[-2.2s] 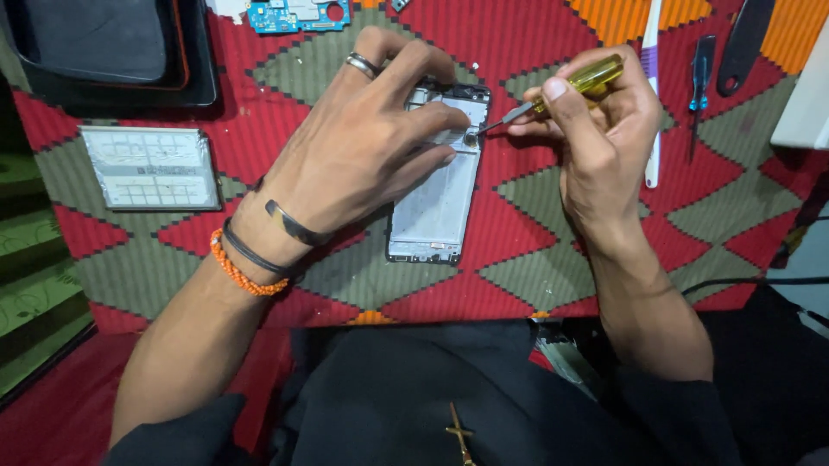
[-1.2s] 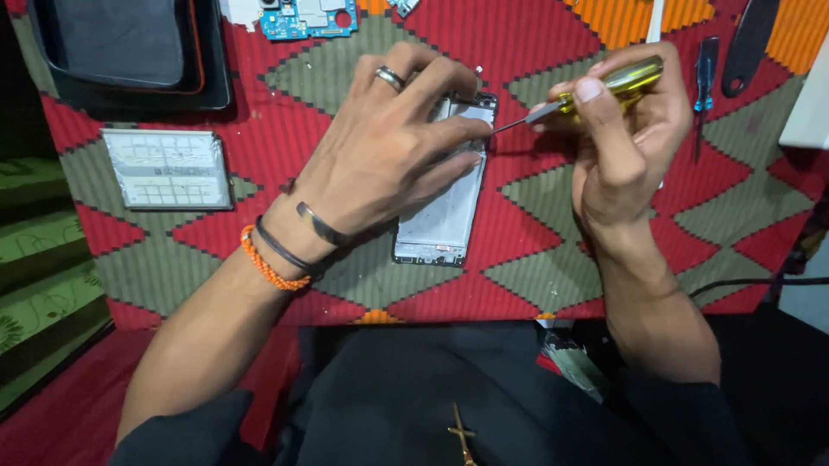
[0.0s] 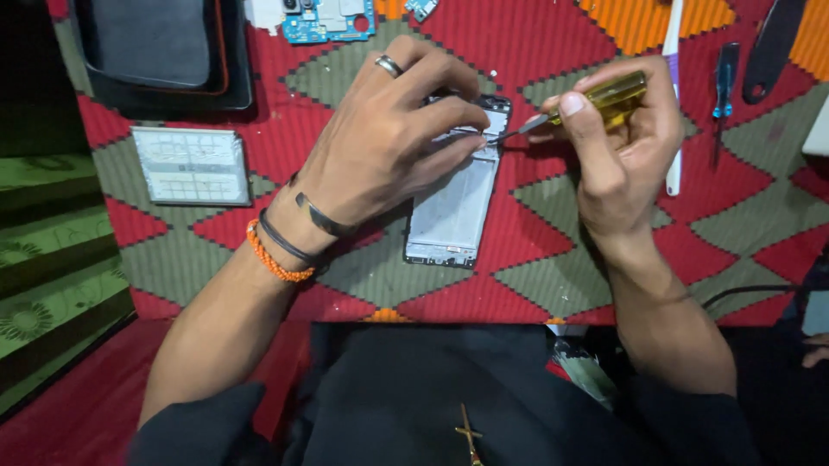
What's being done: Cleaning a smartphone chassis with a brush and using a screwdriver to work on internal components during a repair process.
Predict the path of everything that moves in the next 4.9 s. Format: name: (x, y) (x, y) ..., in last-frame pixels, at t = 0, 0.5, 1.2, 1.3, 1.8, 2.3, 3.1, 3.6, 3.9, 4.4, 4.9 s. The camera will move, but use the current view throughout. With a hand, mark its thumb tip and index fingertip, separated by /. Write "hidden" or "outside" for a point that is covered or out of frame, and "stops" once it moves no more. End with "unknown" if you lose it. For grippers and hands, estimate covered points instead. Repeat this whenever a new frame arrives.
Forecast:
smartphone chassis: (456, 183) (456, 183) (456, 183) (456, 183) (463, 170) (507, 136) (470, 137) (474, 144) (471, 141) (474, 149) (474, 150)
yellow-handled screwdriver: (575, 106) (584, 105) (651, 70) (661, 65) (710, 40) stops
white and purple toothbrush: (671, 70) (671, 70) (671, 70) (671, 70) (671, 70) (675, 64) (683, 54) (601, 87) (614, 87) (612, 87) (621, 102)
left hand: (486, 133)/(476, 114) (379, 5)/outside (480, 143)/(513, 101) (476, 143)/(510, 99) (481, 141)/(516, 69) (484, 113)/(518, 48) (426, 58)/(506, 22) (432, 65)/(512, 28) (427, 62)/(507, 21) (437, 69)/(517, 33) (439, 77)/(520, 36)
right hand: (573, 93)/(585, 88) (579, 96)/(593, 88) (786, 21)/(793, 62) (739, 23)/(762, 69) (731, 29)/(730, 59) (552, 121)/(581, 67) (675, 64)/(693, 38) (606, 88)/(612, 66) (614, 80)/(619, 61) (612, 87)/(618, 67) (615, 96)/(619, 77)

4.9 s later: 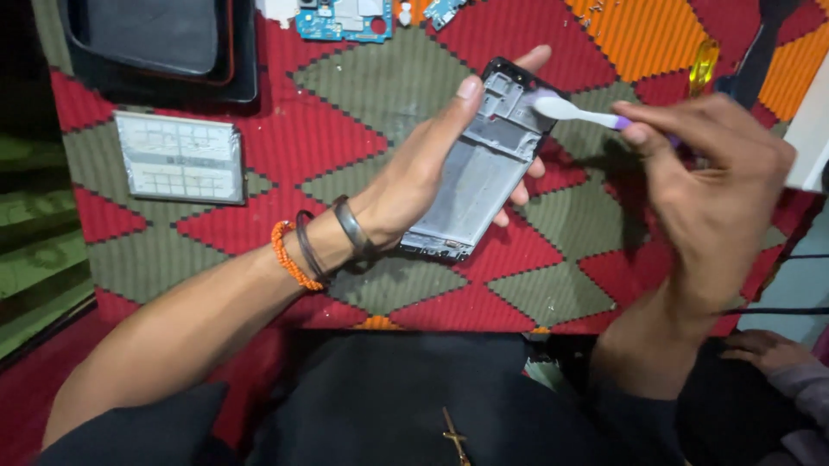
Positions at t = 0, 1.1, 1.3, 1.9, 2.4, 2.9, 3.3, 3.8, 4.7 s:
white and purple toothbrush: (624, 124) (584, 94) (636, 108) (594, 100) (614, 99) (644, 105) (635, 118) (603, 143) (625, 141)
left hand: (471, 86)/(538, 52) (450, 75)/(527, 41) (452, 74)/(528, 41) (458, 79)/(537, 75) (451, 77)/(524, 40) (445, 72)/(522, 34) (452, 78)/(524, 41) (443, 76)/(523, 35) (446, 80)/(526, 41)
right hand: (617, 118)/(623, 100) (580, 90)/(600, 83) (625, 98)/(640, 93) (593, 99)/(608, 90) (607, 100)/(623, 89) (629, 101)/(649, 92) (622, 112)/(641, 103) (594, 138)/(610, 121) (611, 140)/(625, 126)

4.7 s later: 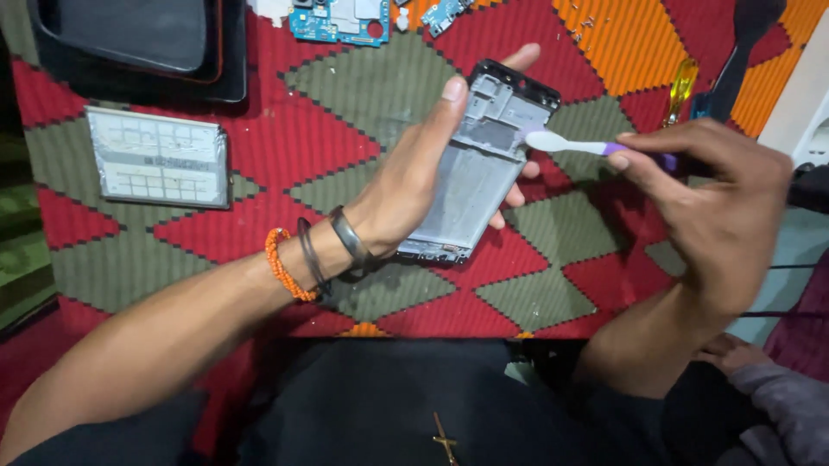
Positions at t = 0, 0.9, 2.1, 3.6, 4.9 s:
white and purple toothbrush: (614, 150) (587, 127) (550, 161) (604, 142) (596, 134)
left hand: (453, 88)/(526, 49) (448, 93)/(533, 54) (432, 89)/(543, 62) (467, 131)/(537, 56) (479, 225)/(526, 69)
right hand: (603, 149)/(617, 136) (579, 130)/(592, 120) (555, 158)/(567, 147) (602, 134)/(614, 132) (596, 132)/(604, 130)

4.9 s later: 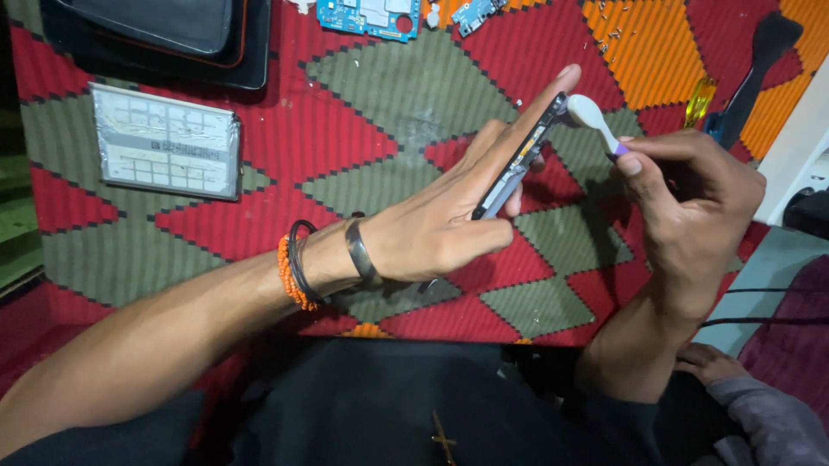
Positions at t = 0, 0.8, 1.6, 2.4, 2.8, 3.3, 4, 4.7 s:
smartphone chassis: (505, 186) (499, 188) (501, 186) (499, 206) (490, 204) (485, 195) (510, 173) (507, 168)
white and purple toothbrush: (620, 150) (591, 181) (595, 169) (780, 96) (746, 117) (729, 99) stops
blue-handled screwdriver: (712, 127) (712, 127) (712, 127) (712, 127) (712, 127) (762, 164) (679, 143) (668, 187)
left hand: (502, 235)/(568, 81) (509, 231)/(560, 82) (518, 226)/(563, 75) (491, 213)/(579, 169) (410, 226)/(523, 169) (446, 189)/(462, 183) (456, 133)/(448, 184) (448, 139)/(444, 182)
right hand: (622, 148)/(628, 147) (590, 186)/(600, 175) (592, 173)/(606, 164) (773, 119)/(787, 107) (727, 155)/(744, 166) (740, 169)/(742, 170) (676, 174)/(687, 159) (669, 196)/(612, 209)

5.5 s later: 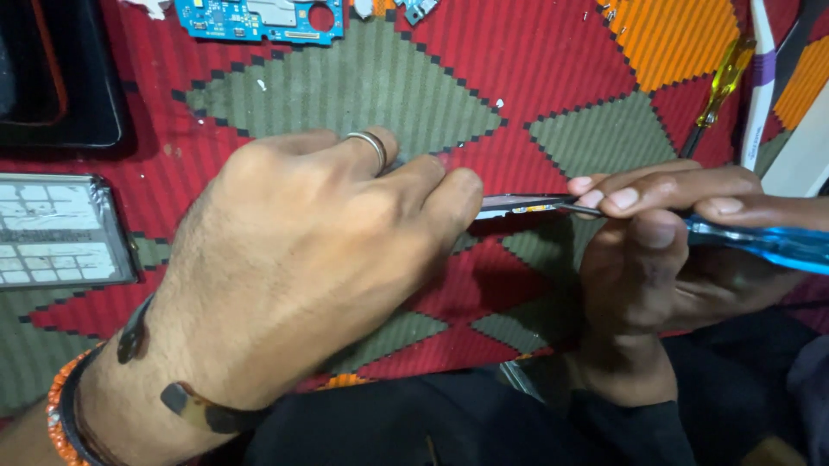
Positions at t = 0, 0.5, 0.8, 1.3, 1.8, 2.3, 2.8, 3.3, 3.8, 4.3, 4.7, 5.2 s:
smartphone chassis: (474, 208) (475, 208) (474, 208) (477, 207) (476, 206) (479, 204) (477, 202) (450, 228) (450, 227) (443, 236) (438, 254) (427, 261)
blue-handled screwdriver: (706, 232) (716, 242) (710, 226) (692, 197) (701, 207) (704, 202) (694, 189) (690, 218) (663, 237) (628, 241) (633, 261) (630, 264)
left hand: (396, 177)/(398, 228) (404, 174)/(404, 224) (394, 169)/(396, 229) (406, 160)/(395, 230) (409, 165)/(398, 230) (403, 167)/(394, 235) (397, 156)/(395, 223) (466, 239)/(442, 194) (471, 240)/(450, 199) (470, 245)/(454, 201) (483, 264)/(500, 211) (483, 273)/(507, 223)
right hand: (659, 211)/(720, 217) (665, 207)/(740, 215) (659, 208)/(717, 202) (654, 180)/(701, 182) (661, 184)/(710, 190) (657, 181)/(714, 184) (649, 173)/(698, 168) (641, 199)/(692, 195) (601, 197)/(641, 203) (561, 198)/(587, 199) (589, 241)/(593, 218) (620, 240)/(556, 217)

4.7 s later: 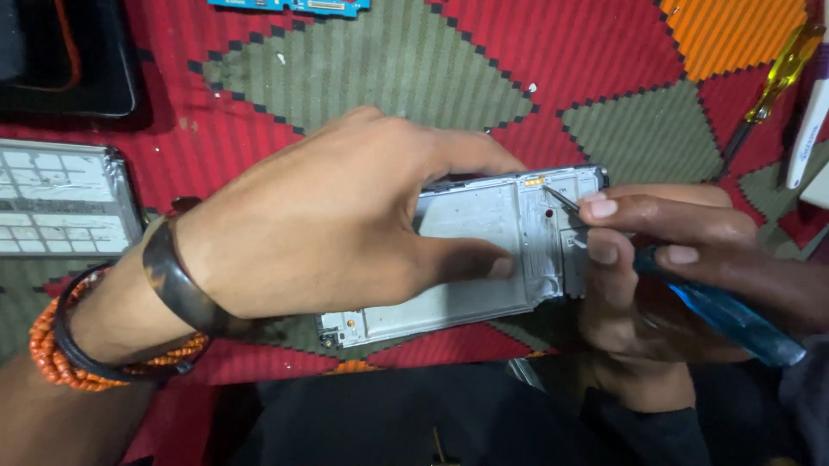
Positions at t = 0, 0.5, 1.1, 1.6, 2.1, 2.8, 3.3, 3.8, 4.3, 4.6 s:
smartphone chassis: (464, 254) (452, 261) (448, 261) (446, 264) (442, 261) (446, 268) (448, 254) (447, 254) (459, 263) (525, 224)
blue-handled screwdriver: (671, 272) (662, 272) (638, 276) (638, 283) (612, 285) (623, 296) (626, 263) (614, 278) (667, 283) (744, 276)
left hand: (512, 268)/(531, 212) (512, 277)/(538, 225) (503, 275)/(541, 227) (501, 279)/(536, 243) (497, 277)/(511, 248) (497, 285)/(517, 251) (492, 260)/(506, 223) (502, 267)/(517, 229) (510, 283)/(544, 230) (542, 248)/(557, 142)
right hand: (623, 248)/(630, 224) (653, 246)/(584, 217) (639, 265)/(576, 224) (645, 299)/(619, 248) (563, 259)/(609, 255) (574, 239)/(595, 236) (561, 223)/(606, 234) (563, 241)/(615, 244) (613, 229)/(619, 228) (690, 236)/(700, 234)

